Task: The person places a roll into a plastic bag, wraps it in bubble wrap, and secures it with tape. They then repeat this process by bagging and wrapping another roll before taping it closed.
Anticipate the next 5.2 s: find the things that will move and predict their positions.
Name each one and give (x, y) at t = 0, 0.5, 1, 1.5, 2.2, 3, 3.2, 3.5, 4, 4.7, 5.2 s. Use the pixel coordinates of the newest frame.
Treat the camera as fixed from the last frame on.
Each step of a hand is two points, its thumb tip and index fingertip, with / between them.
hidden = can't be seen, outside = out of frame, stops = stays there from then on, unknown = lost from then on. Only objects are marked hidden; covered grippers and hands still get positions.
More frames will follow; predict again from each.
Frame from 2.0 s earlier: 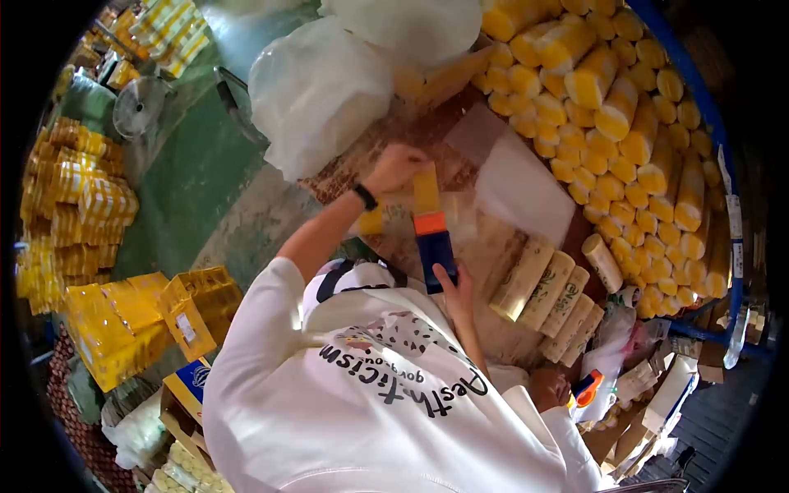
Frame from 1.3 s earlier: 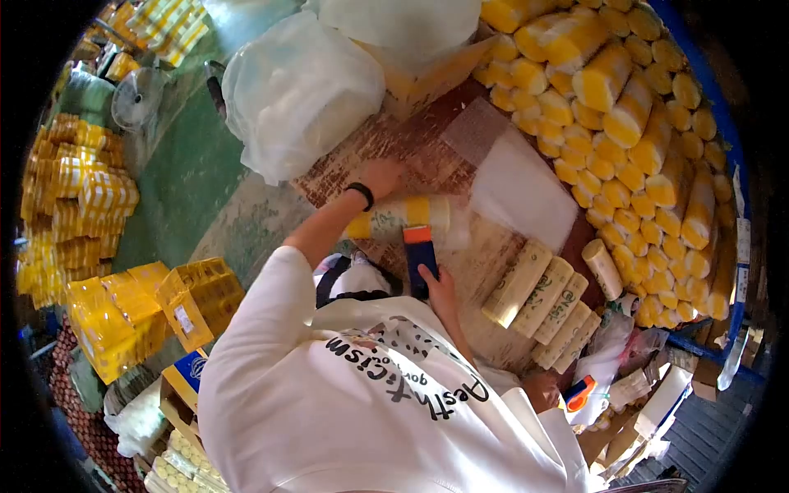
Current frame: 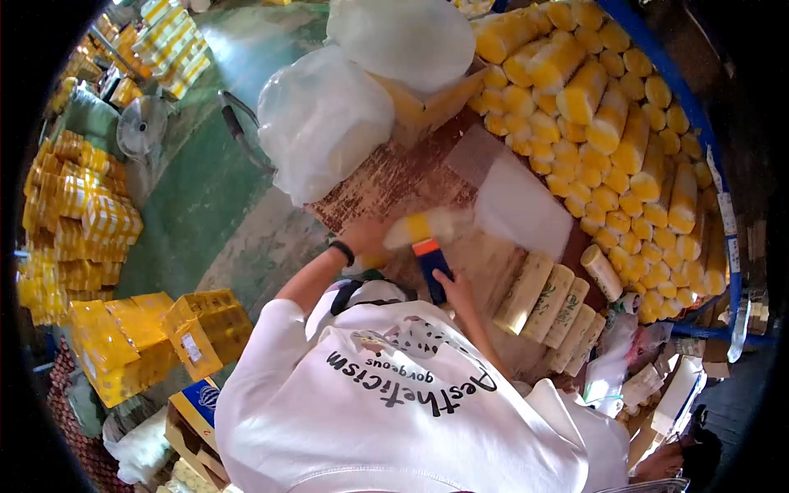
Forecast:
bubble-wrapped roll with yellow tape bands: (401, 234) (389, 213) (397, 206) (395, 232) (378, 212) (406, 219) (438, 235) (423, 222) (431, 242) (412, 243) (413, 240)
orange and blue tape dispenser: (433, 267) (406, 226) (419, 250) (449, 266) (428, 267) (515, 265) (507, 312) stops
left hand: (391, 253)/(394, 212) (388, 232)/(382, 194) (384, 222)/(384, 186) (385, 246)/(383, 211) (374, 230)/(371, 196) (394, 240)/(390, 202) (418, 261)/(419, 210) (408, 249)/(412, 200) (388, 226)/(396, 223) (385, 232)/(386, 230) (404, 256)/(404, 225)
right hand: (434, 272)/(440, 274) (419, 222)/(426, 226) (422, 246)/(429, 253) (435, 258)/(447, 265) (425, 265)/(431, 269) (472, 230)/(476, 231) (481, 224)/(467, 225) (453, 215)/(453, 213) (479, 231)/(472, 219) (466, 234)/(458, 226) (442, 224)/(442, 209)

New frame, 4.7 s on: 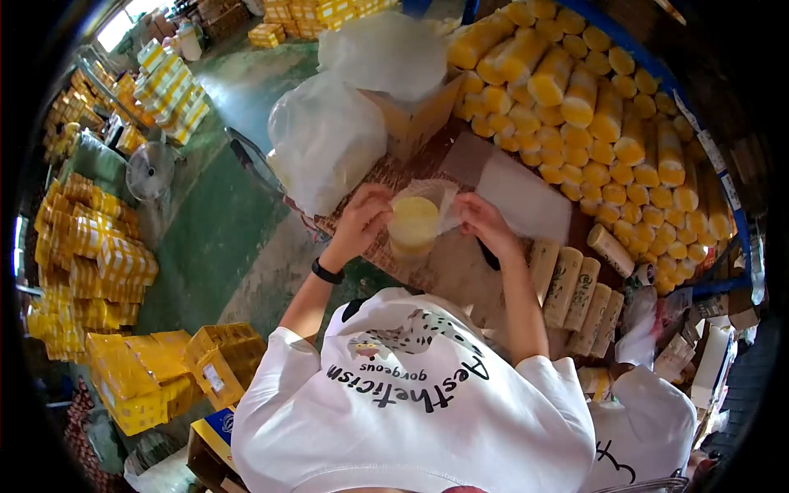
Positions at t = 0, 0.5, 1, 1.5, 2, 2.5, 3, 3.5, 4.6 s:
bubble-wrapped roll with yellow tape bands: (414, 224) (416, 226) (419, 228) (417, 226) (420, 223) (421, 222) (420, 197) stops
orange and blue tape dispenser: (489, 255) (489, 255) (489, 255) (489, 255) (489, 255) (490, 232) (492, 242) (458, 294) (475, 258)
roll of yellow tape: hidden hidden hidden hidden hidden hidden (500, 212) (468, 261) hidden
left hand: (388, 215)/(389, 213) (408, 235)/(404, 208) (416, 228)/(409, 218) (415, 218)/(397, 199) (413, 229)/(418, 211) (413, 209)/(411, 210) (444, 249)/(467, 225) (420, 281)/(420, 276) (423, 215)/(426, 185)
right hand: (462, 211)/(455, 208) (442, 212)/(440, 200) (437, 205)/(435, 196) (425, 210)/(424, 203) (435, 213)/(439, 201) (489, 251)/(503, 238) (501, 256)/(501, 247) (480, 311)/(488, 302) (474, 230)/(477, 218)

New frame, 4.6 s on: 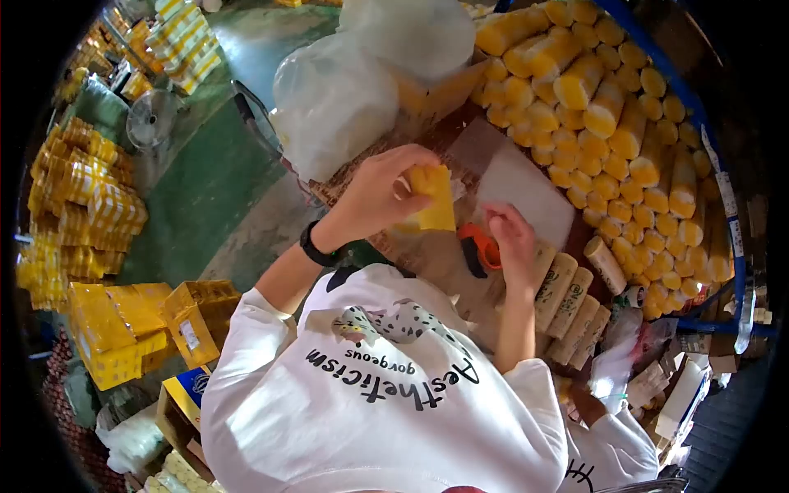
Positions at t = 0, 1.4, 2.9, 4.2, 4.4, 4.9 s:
bubble-wrapped roll with yellow tape bands: (407, 224) (412, 209) (403, 218) (399, 212) (400, 213) (408, 204)
cut piece of yellow tape: (432, 197) (453, 138) (414, 183) (415, 187) stops
left hand: (427, 199)/(436, 166) (404, 204)/(421, 180) (406, 221)/(404, 204) (408, 171)/(405, 171) (407, 171)/(400, 175) (405, 179)/(395, 184)
right hand: (477, 223)/(482, 210) (421, 197)/(442, 145) (419, 203)/(415, 197) (419, 202)/(417, 203) (417, 197)/(414, 207) (417, 201)/(428, 211)

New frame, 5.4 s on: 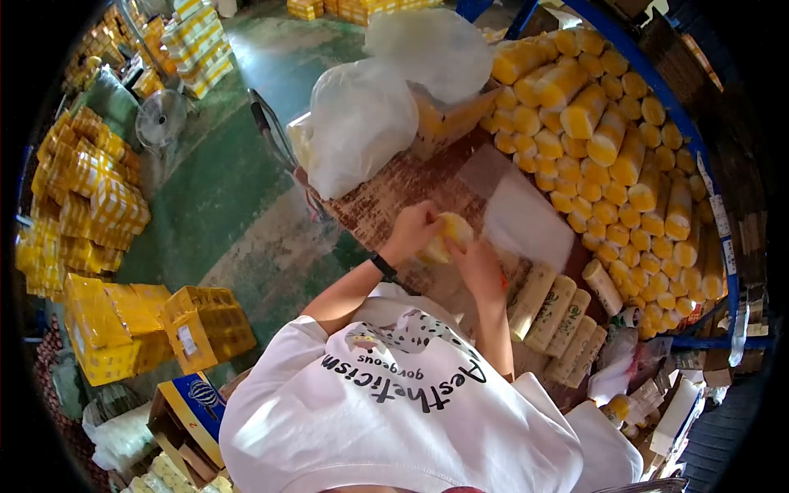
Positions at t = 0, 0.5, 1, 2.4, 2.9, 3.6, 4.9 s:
bubble-wrapped roll with yellow tape bands: (444, 238) (431, 229) (427, 229) (427, 221) (396, 205) (402, 228) (450, 263)
orange and blue tape dispenser: (502, 280) (502, 280) (502, 280) (504, 256) (505, 266) (485, 241) (495, 268)
cut piece of yellow tape: (449, 230) (435, 223) (431, 230) hidden hidden hidden hidden
left hand: (442, 222)/(432, 219) (427, 210)/(418, 211) (429, 211)/(424, 188) (445, 205)/(449, 180) (408, 229)/(427, 218) (391, 248)/(397, 204) (439, 274)/(449, 240)
right hand: (444, 242)/(464, 256) (471, 241)/(475, 236) (434, 196)/(437, 197) (498, 262)/(505, 260) (499, 272)/(506, 274) (477, 259)/(483, 250) (499, 275)/(504, 260)

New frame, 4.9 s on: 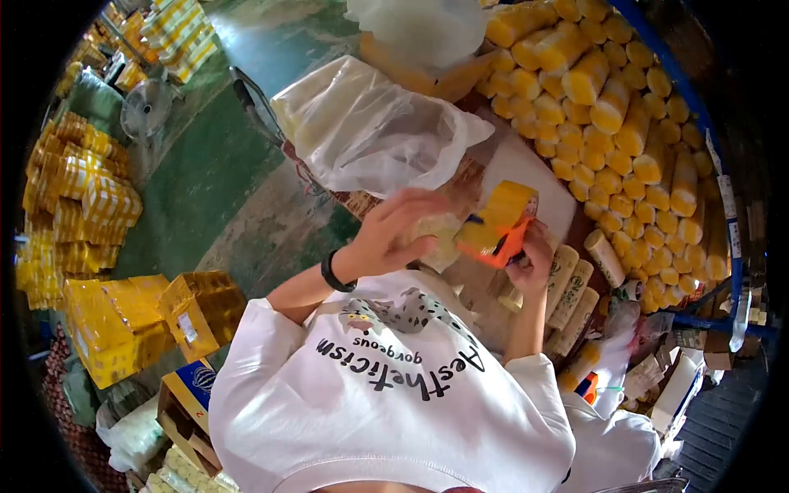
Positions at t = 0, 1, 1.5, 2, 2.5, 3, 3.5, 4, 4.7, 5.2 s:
orange and blue tape dispenser: (496, 243) (483, 277) (478, 287) (502, 306) (518, 297) (523, 252) (484, 244) stops
roll of yellow tape: (509, 206) (518, 249) (511, 256) (496, 290) (484, 316) (418, 276) (444, 261) (442, 268) (501, 323) (528, 270)
left hand: (434, 251)/(444, 214) (433, 287)/(440, 250) (415, 258)/(418, 250) (476, 242)/(487, 232) (491, 142)/(495, 138) (516, 173)/(516, 171) (515, 191)/(517, 185) (509, 180)/(509, 175) (496, 178)/(491, 176) (536, 146)/(534, 142)
right hand: (501, 249)/(506, 233) (474, 298)/(513, 289) (478, 317)/(518, 299) (496, 336)/(531, 320) (538, 324)/(528, 308) (529, 268)/(529, 269) (480, 264)/(490, 261) (424, 293)/(424, 286) (531, 328)/(509, 317) (516, 291)/(518, 281)

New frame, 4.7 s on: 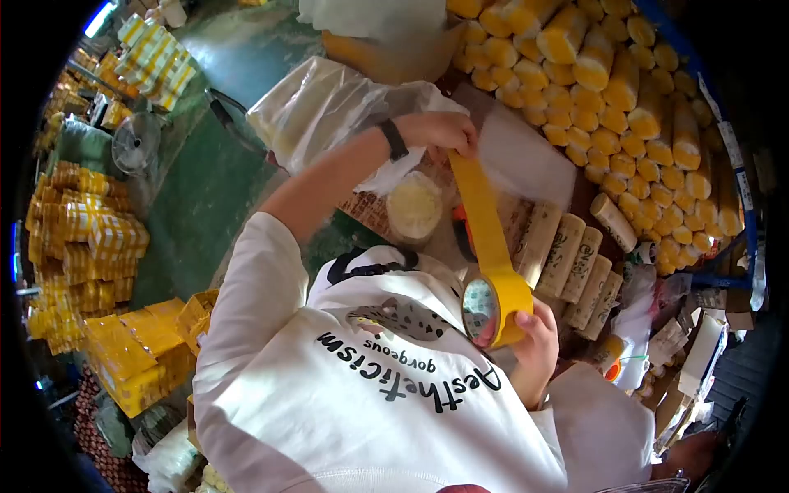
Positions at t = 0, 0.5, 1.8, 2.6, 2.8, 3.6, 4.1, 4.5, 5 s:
orange and blue tape dispenser: (462, 230) (462, 230) (390, 151) hidden hidden (427, 260) (457, 234) (441, 230) (431, 267)
roll of yellow tape: (496, 309) (516, 250) (279, 333) hidden hidden (368, 365) (361, 342) (395, 385) (377, 337)
left hand: (474, 154)/(470, 152) (495, 111)/(493, 107) (137, 220)/(137, 184) (327, 288)/(333, 293) (304, 256)/(310, 268) (253, 215)/(294, 182) (387, 132)/(398, 123) (381, 303)/(396, 310) (364, 262)/(371, 257)
right hand: (524, 314)/(501, 303) (512, 271)/(513, 260) (424, 181)/(399, 155) (366, 297)/(370, 222) (363, 290)/(373, 203) (395, 283)/(393, 243) (424, 268)/(425, 230) (441, 257)/(444, 199) (433, 279)/(434, 257)

